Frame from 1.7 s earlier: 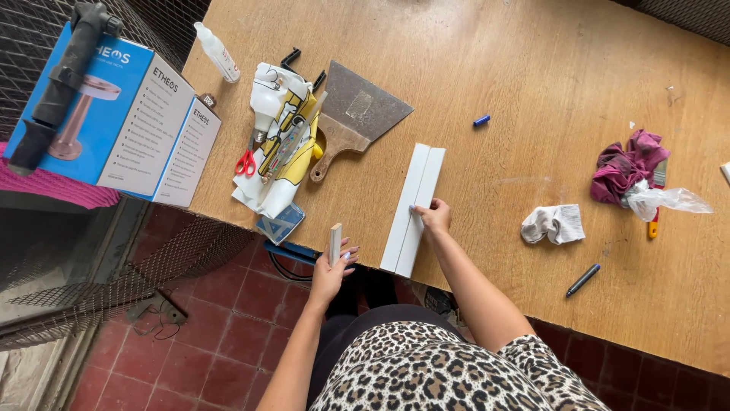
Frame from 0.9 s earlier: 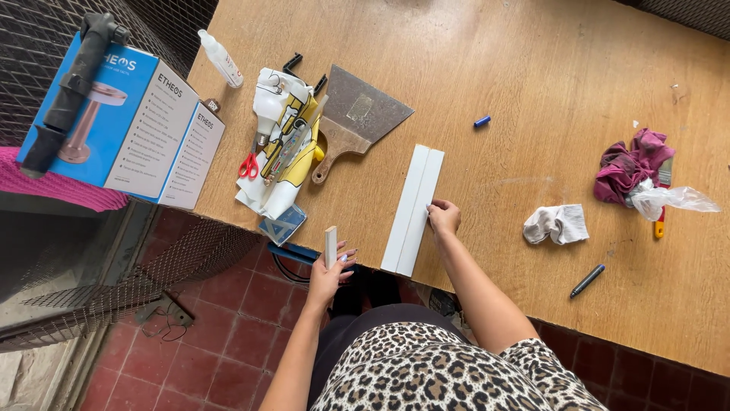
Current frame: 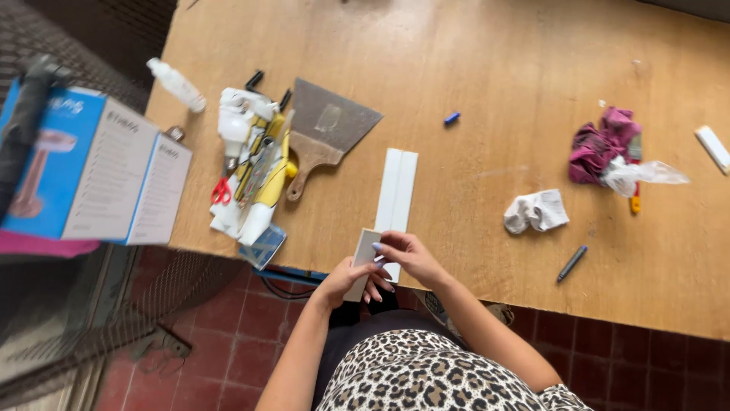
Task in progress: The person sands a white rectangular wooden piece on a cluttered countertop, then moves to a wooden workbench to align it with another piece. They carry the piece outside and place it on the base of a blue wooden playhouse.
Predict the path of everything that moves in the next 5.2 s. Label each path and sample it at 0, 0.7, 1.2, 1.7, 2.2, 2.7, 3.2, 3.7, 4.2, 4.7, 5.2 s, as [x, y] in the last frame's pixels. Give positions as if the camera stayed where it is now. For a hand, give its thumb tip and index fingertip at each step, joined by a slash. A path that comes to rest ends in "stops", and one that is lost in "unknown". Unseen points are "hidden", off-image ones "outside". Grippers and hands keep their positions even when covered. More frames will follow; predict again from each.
short white wooden piece: [363, 264] [482, 194] [490, 185] stops
long white wooden slat: [401, 212] [401, 209] [393, 230] [375, 248] [373, 252] [367, 250] [367, 251] [368, 257] [371, 267] [371, 255] [367, 244]
long white wooden slat: [387, 209] [382, 208] [380, 221] [373, 235] [373, 237] [369, 234] [368, 235] [370, 240] stops
left hand: [381, 266]/[386, 274] [409, 253]/[387, 217] [369, 263]/[381, 231] [376, 260]/[384, 228] [387, 261]/[388, 230] [350, 257]/[334, 215] [359, 262]/[362, 221] [359, 271]/[363, 231] [350, 284]/[357, 261] [334, 261]/[340, 247] [333, 250]/[338, 233]
right hand: [374, 246]/[369, 240] [493, 206]/[487, 207] [485, 207]/[478, 208] [427, 256]/[433, 226] [420, 267]/[422, 236] [419, 267]/[421, 236] [420, 270]/[426, 237] [400, 277]/[404, 257] [402, 283]/[402, 260] [405, 268]/[404, 250] [401, 258]/[400, 242]

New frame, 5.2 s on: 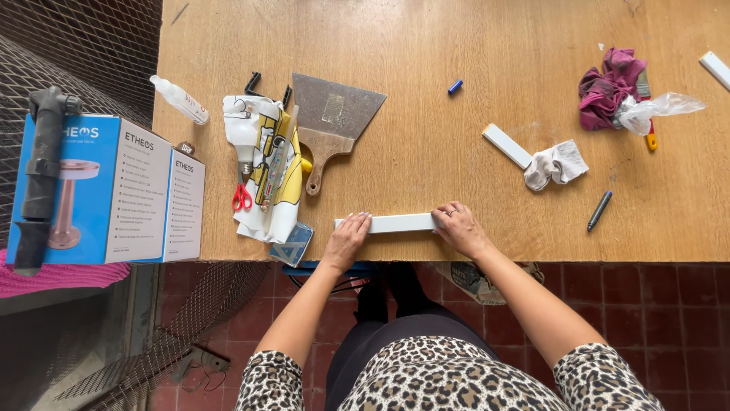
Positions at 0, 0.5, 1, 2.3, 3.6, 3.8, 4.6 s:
long white wooden slat: [399, 223] [397, 224] [399, 231] outside outside outside outside
long white wooden slat: [402, 219] [399, 220] [396, 221] outside hidden hidden hidden
left hand: [368, 234]/[371, 216] [367, 234]/[361, 208] [333, 231]/[333, 231] outside outside outside outside
right hand: [437, 230]/[433, 214] [437, 234]/[431, 214] [455, 229]/[438, 208] outside outside outside outside

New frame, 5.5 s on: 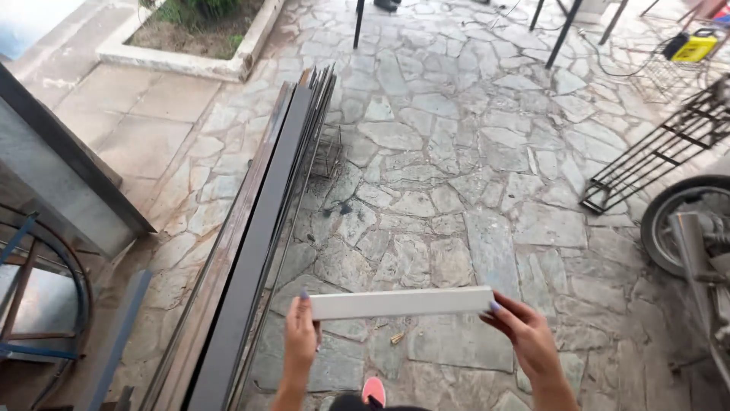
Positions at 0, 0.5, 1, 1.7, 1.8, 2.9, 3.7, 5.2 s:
long white wooden slat: [400, 303] [400, 117] [408, 31] outside outside outside outside outside
left hand: [306, 299]/[317, 312] [337, 115]/[346, 129] [361, 26]/[367, 37] outside outside outside outside outside
right hand: [497, 308]/[491, 294] [465, 110]/[461, 107] [455, 30]/[452, 29] outside outside outside outside outside

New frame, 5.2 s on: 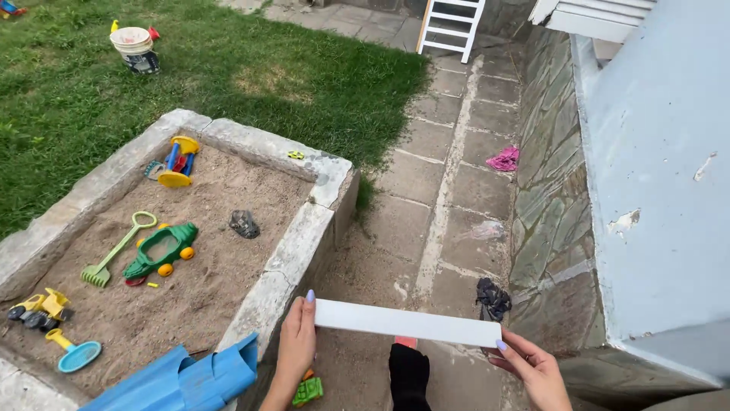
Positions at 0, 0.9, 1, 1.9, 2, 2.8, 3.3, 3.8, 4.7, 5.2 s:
long white wooden slat: [407, 324] [369, 35] [371, 26] outside outside outside outside outside outside outside
left hand: [309, 302]/[309, 322] [320, 31]/[327, 45] [323, 20]/[328, 33] outside outside unknown
right hand: [504, 346]/[500, 326] [416, 29]/[414, 29] [416, 25]/[414, 25] outside outside outside outside outside outside outside

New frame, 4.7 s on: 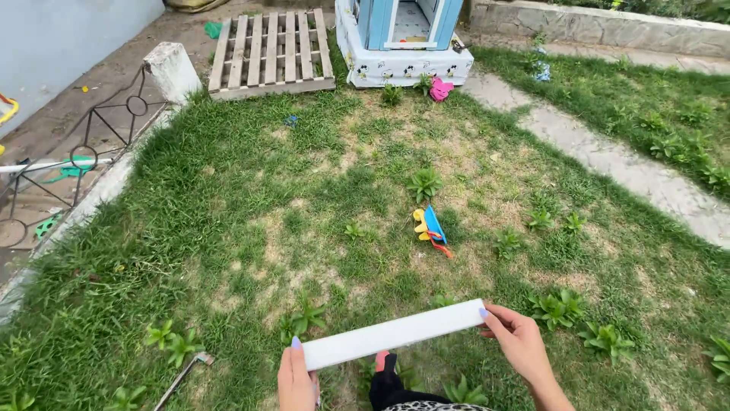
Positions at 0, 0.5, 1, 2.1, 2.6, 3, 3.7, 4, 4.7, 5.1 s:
long white wooden slat: [394, 335] [342, 164] [371, 66] outside outside outside outside stops
left hand: [295, 344]/[311, 354] [269, 187]/[286, 202] [324, 47]/[330, 62] outside outside outside outside stops
right hand: [486, 317]/[482, 302] [407, 131]/[405, 127] [423, 75]/[425, 77] outside outside outside outside stops

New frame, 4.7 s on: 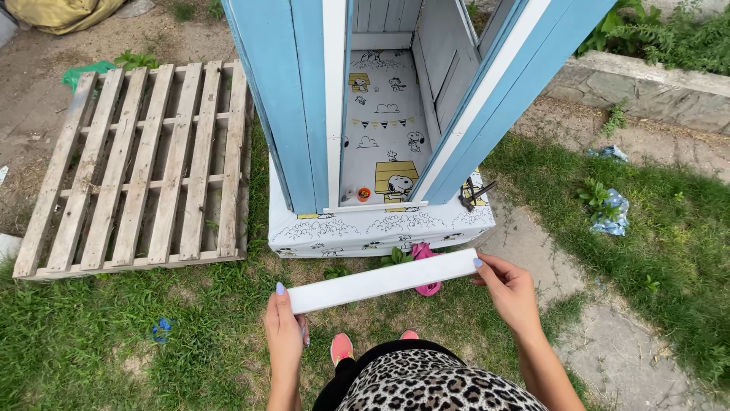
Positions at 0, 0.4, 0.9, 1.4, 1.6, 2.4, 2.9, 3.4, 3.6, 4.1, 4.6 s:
long white wooden slat: [382, 281] [383, 284] [382, 285] [384, 285] [384, 285] [383, 288] [383, 288] [385, 291] [385, 289] [393, 289] [549, 303]
left hand: [280, 290]/[299, 307] [280, 291]/[299, 307] [279, 291]/[299, 306] [281, 291]/[300, 306] [282, 291]/[301, 308] [280, 295]/[301, 309] [281, 295]/[301, 309] [285, 298]/[305, 309] [285, 298]/[305, 309] [296, 290]/[314, 305] [466, 248]/[464, 267]
right hand: [479, 267]/[475, 253] [481, 272]/[477, 257] [479, 274]/[476, 259] [482, 274]/[479, 259] [482, 275]/[479, 259] [481, 275]/[478, 261] [481, 276]/[478, 260] [481, 278]/[477, 264] [481, 278]/[478, 265] [488, 282]/[485, 268] [641, 352]/[642, 343]

